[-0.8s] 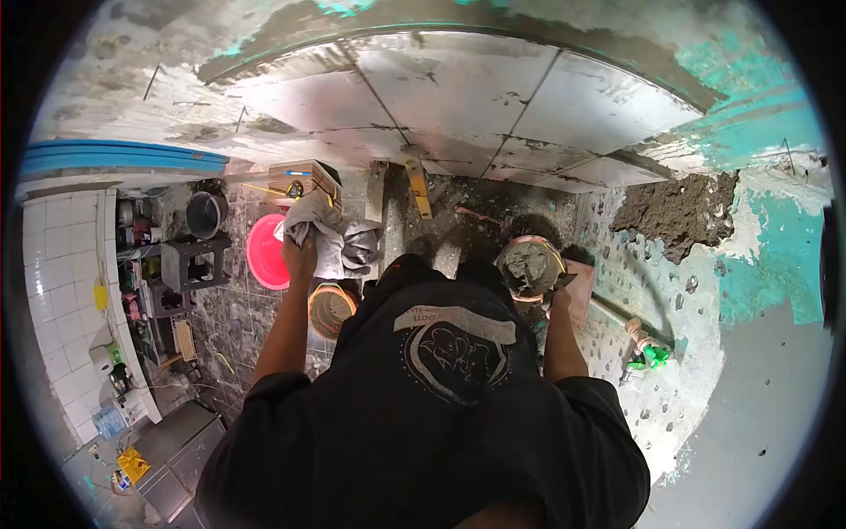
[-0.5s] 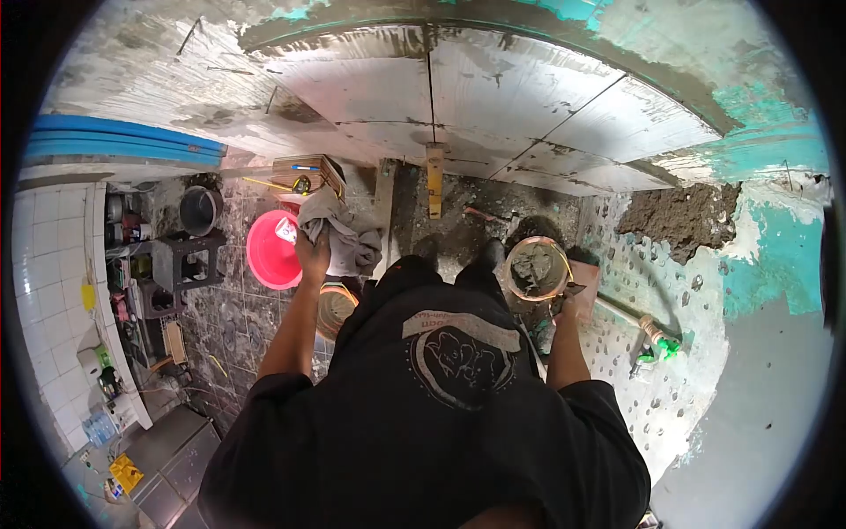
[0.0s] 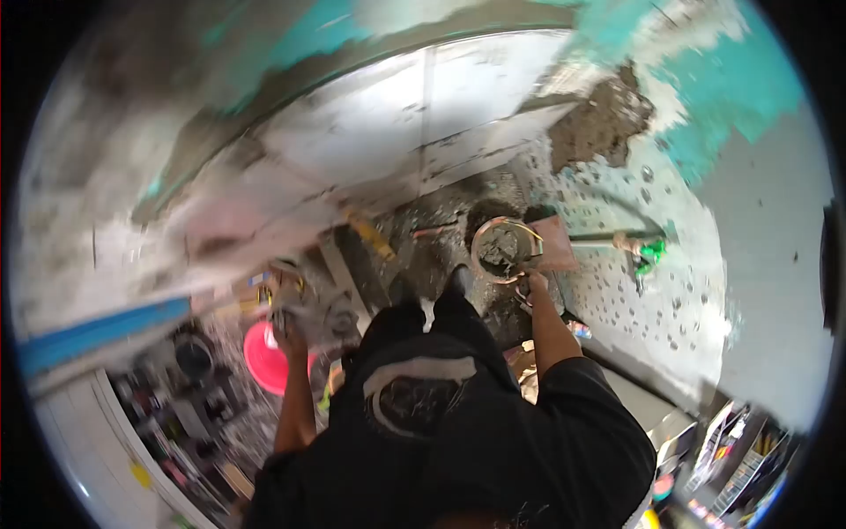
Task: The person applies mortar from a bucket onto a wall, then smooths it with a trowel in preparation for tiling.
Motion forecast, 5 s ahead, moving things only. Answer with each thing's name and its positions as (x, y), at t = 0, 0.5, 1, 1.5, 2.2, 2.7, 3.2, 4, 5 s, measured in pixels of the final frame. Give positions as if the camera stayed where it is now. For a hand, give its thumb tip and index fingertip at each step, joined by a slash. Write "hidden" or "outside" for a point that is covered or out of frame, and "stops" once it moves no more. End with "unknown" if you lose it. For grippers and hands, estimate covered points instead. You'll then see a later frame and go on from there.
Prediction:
grey cloth rag: (317, 312) (355, 283) (369, 286) (432, 257) (373, 294) (351, 298) (374, 288) hidden hidden
metal trowel: (520, 270) (496, 273) (496, 272) (443, 333) (502, 268) (491, 255) stops
brown-backed square tile: (551, 243) (551, 243) (551, 243) (551, 243) (551, 243) (553, 242) (548, 242) (556, 250) (466, 227)
left hand: (289, 319)/(284, 311) (324, 306)/(322, 301) (334, 311)/(330, 305) (429, 266)/(407, 258) (363, 296)/(356, 295) (346, 294)/(335, 291) (370, 297)/(361, 296) (481, 253)/(478, 239) (457, 238)/(448, 243)
right hand: (525, 267)/(521, 270) (498, 274)/(498, 274) (501, 266)/(500, 269) (447, 253)/(428, 261) (506, 252)/(512, 250) (565, 256)/(577, 259) (557, 252)/(564, 253) (572, 270)/(574, 273) (529, 226)/(529, 225)

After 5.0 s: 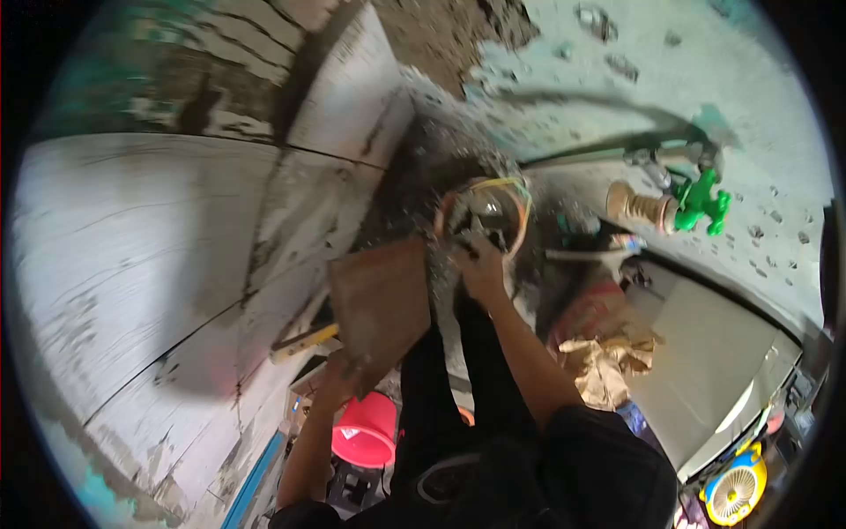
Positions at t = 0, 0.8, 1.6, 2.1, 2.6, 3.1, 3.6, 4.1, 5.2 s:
brown-backed square tile: (382, 307) (373, 331) (382, 349) (373, 346) (362, 337) (359, 345) (361, 369) (354, 379) (357, 379)
hammer with orange handle: (406, 244) (406, 244) (406, 244) (406, 244) (406, 244) (412, 248) (410, 248) (247, 45) (214, 34)
left hand: (367, 360)/(366, 366) (367, 378)/(368, 382) (374, 395)/(375, 396) (366, 393)/(363, 385) (358, 388)/(354, 382) (357, 392)/(356, 393) (351, 408)/(357, 398) (347, 414)/(352, 400) (354, 419)/(355, 408)
right hand: (453, 258)/(455, 249) (461, 280)/(465, 280) (471, 296)/(471, 300) (473, 309)/(475, 316) (429, 274)/(430, 280) (406, 236)/(412, 242) (397, 253)/(409, 236) (246, 66)/(258, 49) (199, 64)/(217, 34)

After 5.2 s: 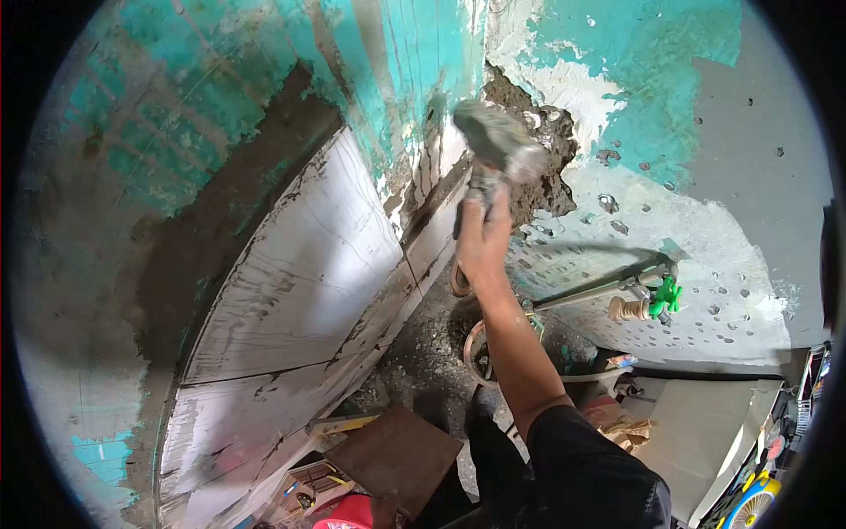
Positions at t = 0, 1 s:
right hand: (468, 193)/(471, 180) (475, 210)/(477, 201)

